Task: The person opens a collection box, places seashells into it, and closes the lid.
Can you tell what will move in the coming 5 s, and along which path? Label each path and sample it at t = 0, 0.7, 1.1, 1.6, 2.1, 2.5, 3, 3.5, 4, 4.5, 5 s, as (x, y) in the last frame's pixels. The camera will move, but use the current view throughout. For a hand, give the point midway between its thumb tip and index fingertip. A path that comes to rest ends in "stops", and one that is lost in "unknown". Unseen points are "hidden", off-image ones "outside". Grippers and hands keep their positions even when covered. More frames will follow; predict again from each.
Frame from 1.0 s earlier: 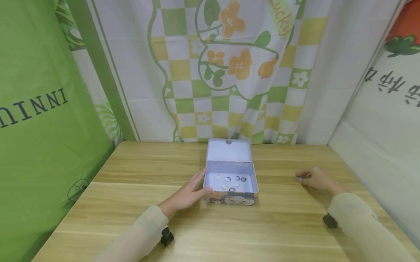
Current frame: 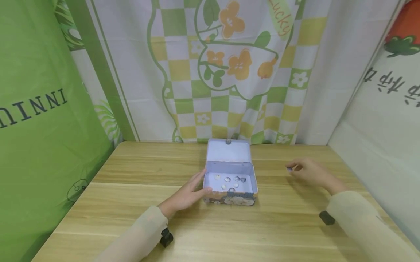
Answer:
small purple-white seashell: (289, 169) (265, 166) (248, 168) (236, 173) (231, 177) (228, 186) stops
right hand: (288, 169) (265, 167) (248, 170) (237, 174) (233, 177) (232, 177) (235, 174) (247, 165) (257, 158) (255, 158) (253, 157)

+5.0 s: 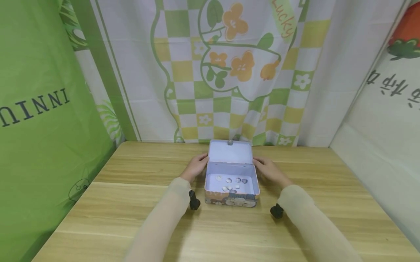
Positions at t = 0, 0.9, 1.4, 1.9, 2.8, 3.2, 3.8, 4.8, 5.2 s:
left hand: (211, 154) (212, 151) (212, 150) (212, 143) (211, 145) (211, 147) (211, 153) (211, 163) (212, 169)
right hand: (254, 158) (255, 155) (257, 156) (257, 157) (259, 161) (257, 167) (239, 163) (234, 179) (234, 187)

